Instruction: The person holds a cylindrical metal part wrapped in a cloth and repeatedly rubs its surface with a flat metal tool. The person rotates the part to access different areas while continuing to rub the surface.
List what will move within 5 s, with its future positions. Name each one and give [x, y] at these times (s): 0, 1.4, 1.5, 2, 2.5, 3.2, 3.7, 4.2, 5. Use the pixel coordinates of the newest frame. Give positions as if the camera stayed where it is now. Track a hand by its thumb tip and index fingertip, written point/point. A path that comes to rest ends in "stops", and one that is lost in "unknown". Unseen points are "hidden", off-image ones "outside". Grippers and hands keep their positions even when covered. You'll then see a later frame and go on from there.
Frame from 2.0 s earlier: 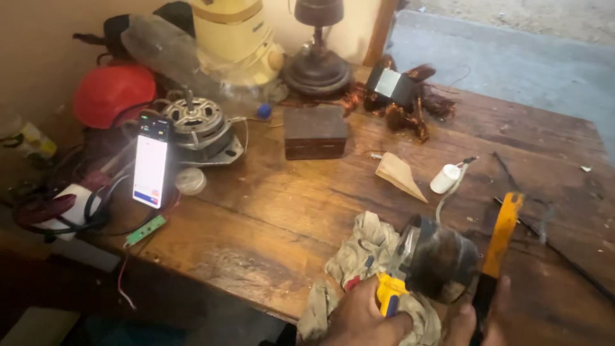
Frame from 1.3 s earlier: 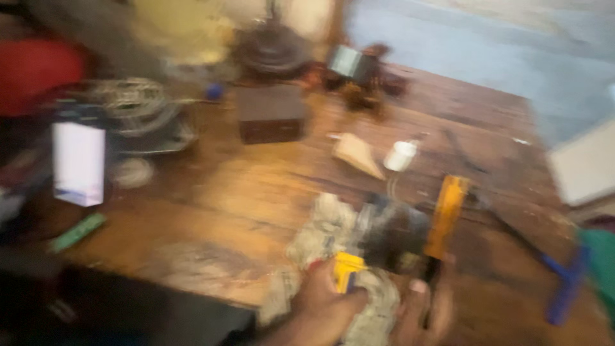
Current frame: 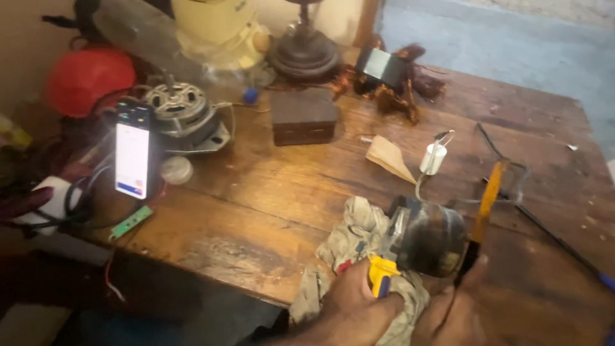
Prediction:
black cylindrical electric motor with wired capacitor: [428, 238] [429, 235] [430, 235] [428, 234] [427, 235] [413, 240] stops
orange and black hacksaw blade: [478, 235] hidden hidden hidden [417, 325] [405, 303] [408, 299] [425, 295] [422, 290]
yellow and blue pliers: [382, 269] [383, 268] [384, 268] [381, 266] [384, 272] [377, 282] [374, 281] [380, 281] [378, 276]
beige cloth rag: [351, 255] [351, 255] [351, 255] [351, 255] [351, 255] [351, 255] [351, 255] [343, 283] [342, 274]
left hand: [397, 302]/[394, 280] [402, 300]/[394, 281] [402, 299]/[394, 281] [398, 298]/[390, 280] [399, 297]/[393, 286] [379, 287]/[361, 281] [325, 261]/[318, 244] [326, 286]/[332, 280] [333, 267]/[360, 267]
right hand: [444, 282]/[481, 262] [388, 324]/[396, 305] [389, 326]/[397, 307] [418, 323]/[420, 310] [364, 345]/[371, 330] [356, 342]/[357, 301] [355, 329]/[351, 303] [369, 333]/[357, 308] [368, 322]/[364, 291]

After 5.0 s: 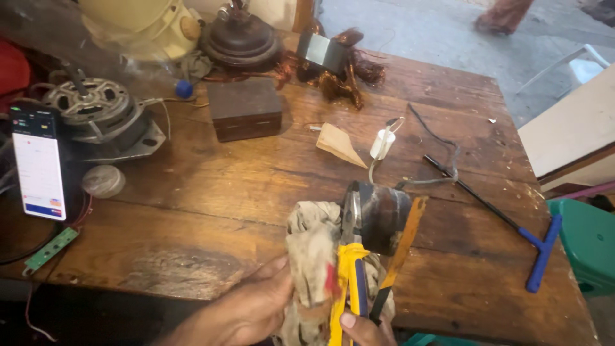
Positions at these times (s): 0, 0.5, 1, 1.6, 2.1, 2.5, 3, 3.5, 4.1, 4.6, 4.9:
black cylindrical electric motor with wired capacitor: [378, 217] [378, 217] [378, 217] [399, 231] [403, 230] [395, 226] [394, 223] [395, 222] [400, 225] [408, 226] [405, 222]
orange and black hacksaw blade: [395, 269] [384, 264] [369, 251] [467, 277] [424, 281] [396, 265] [452, 261] [453, 263] [455, 266] [452, 260] [456, 256]
yellow and blue pliers: [351, 261] [350, 253] [358, 253] [380, 262] [380, 261] [370, 257] [365, 252] [366, 249] [372, 255] [383, 256] [379, 250]
beige cloth rag: [315, 269] [335, 271] [362, 287] [392, 312] [394, 308] [363, 275] [365, 283] [366, 288] [376, 291] [393, 291] [398, 287]
left hand: [304, 261]/[332, 256] [358, 286]/[350, 282] [385, 299]/[386, 300] [393, 286]/[389, 302] [398, 291]/[390, 301] [383, 278]/[377, 269] [375, 279]/[377, 277] [372, 273]/[355, 273] [385, 273]/[366, 273] [402, 271]/[386, 283] [399, 265]/[383, 273]
right hand: [345, 312]/[338, 279] [341, 313]/[349, 277] [359, 324]/[358, 306] [446, 330]/[438, 318] [404, 332]/[399, 325] [372, 308]/[371, 302] [387, 290]/[386, 286] [410, 297]/[393, 289] [412, 300]/[395, 292] [410, 288]/[395, 282] [440, 293]/[431, 289]

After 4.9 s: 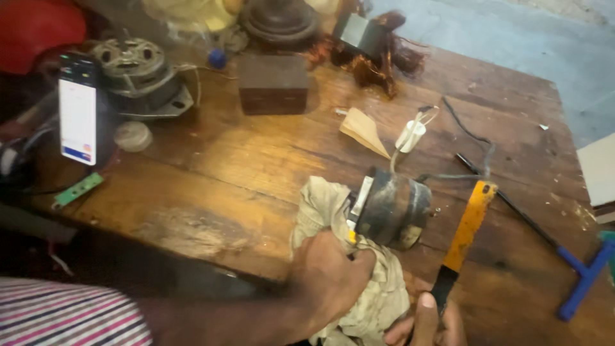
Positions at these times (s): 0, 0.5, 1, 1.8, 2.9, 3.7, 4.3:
black cylindrical electric motor with wired capacitor: [393, 210] [419, 195] [441, 200] [396, 210] [398, 205] [408, 205] [406, 200]
orange and black hacksaw blade: [455, 261] hidden hidden [440, 237] [433, 232] [450, 214] [442, 234]
yellow and blue pliers: [353, 234] [379, 220] [403, 221] [358, 233] [359, 230] [367, 229] [368, 226]
beige cloth rag: [360, 274] [382, 232] [406, 234] [370, 271] [371, 264] [378, 262] [380, 255]
left hand: [371, 252]/[355, 261] [400, 234]/[387, 227] [424, 237]/[405, 239] [377, 245]/[369, 262] [371, 241]/[371, 261] [380, 239]/[379, 262] [381, 232]/[381, 252]

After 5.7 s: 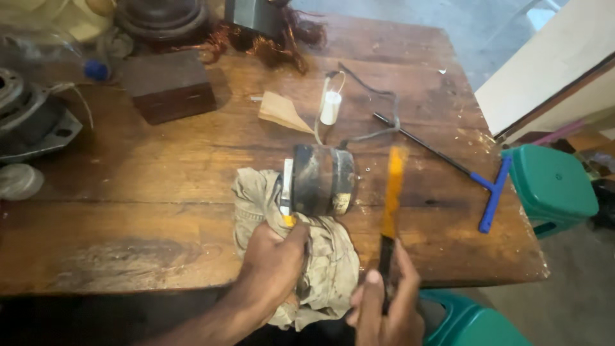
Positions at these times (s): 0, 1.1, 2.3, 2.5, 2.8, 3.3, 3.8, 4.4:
orange and black hacksaw blade: [389, 229] [362, 163] [377, 191] [365, 178] [364, 164] [361, 151] [364, 169] [396, 209]
left hand: [304, 224]/[315, 241] [302, 224]/[305, 257] [302, 235]/[308, 265] [304, 233]/[309, 266] [302, 227]/[311, 251] [300, 225]/[310, 244] [305, 218]/[314, 239] [305, 232]/[315, 250]
right hand: [375, 273]/[399, 241] [348, 214]/[378, 172] [363, 245]/[356, 252] [357, 227]/[353, 233] [354, 215]/[352, 218] [351, 203]/[356, 205] [347, 219]/[346, 224] [376, 279]/[375, 266]

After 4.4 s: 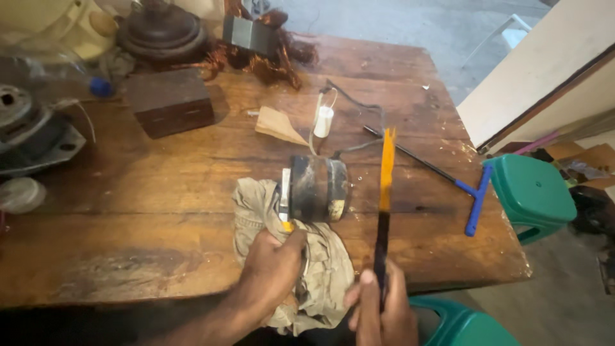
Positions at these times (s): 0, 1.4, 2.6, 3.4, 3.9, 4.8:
black cylindrical electric motor with wired capacitor: [318, 189] [316, 194] [322, 173] [317, 115] [317, 114] [325, 116]
orange and black hacksaw blade: [384, 210] [354, 233] [375, 176] [352, 88] [348, 93] [359, 98]
yellow and blue pliers: [286, 225] [285, 228] [298, 196] [297, 130] [298, 130] [306, 132]
beige cloth rag: [307, 259] [300, 260] [306, 260] [309, 196] [311, 196] [318, 199]
left hand: [302, 232]/[311, 248] [299, 237]/[308, 252] [308, 204]/[302, 221] [305, 141]/[298, 149] [306, 138]/[297, 150] [315, 142]/[308, 152]
right hand: [368, 274]/[366, 263] [341, 294]/[343, 290] [350, 235]/[347, 232] [348, 133]/[347, 133] [347, 138]/[346, 145] [355, 142]/[356, 152]

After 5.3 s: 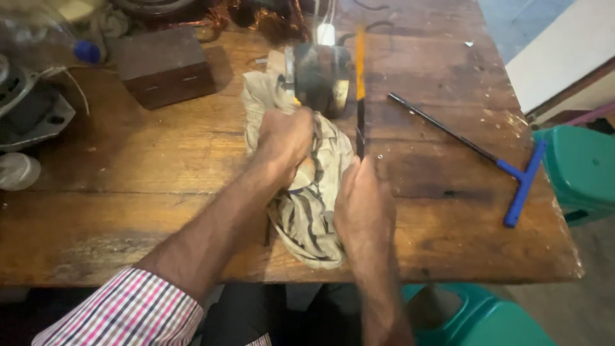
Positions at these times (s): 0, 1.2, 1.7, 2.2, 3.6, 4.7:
orange and black hacksaw blade: [360, 96] [354, 54] [356, 47] [356, 76] [374, 93] [362, 66]
right hand: [350, 161]/[354, 168] [349, 117]/[352, 130] [349, 109]/[352, 123] [347, 139]/[347, 150] [350, 157]/[345, 167] [358, 131]/[359, 143]

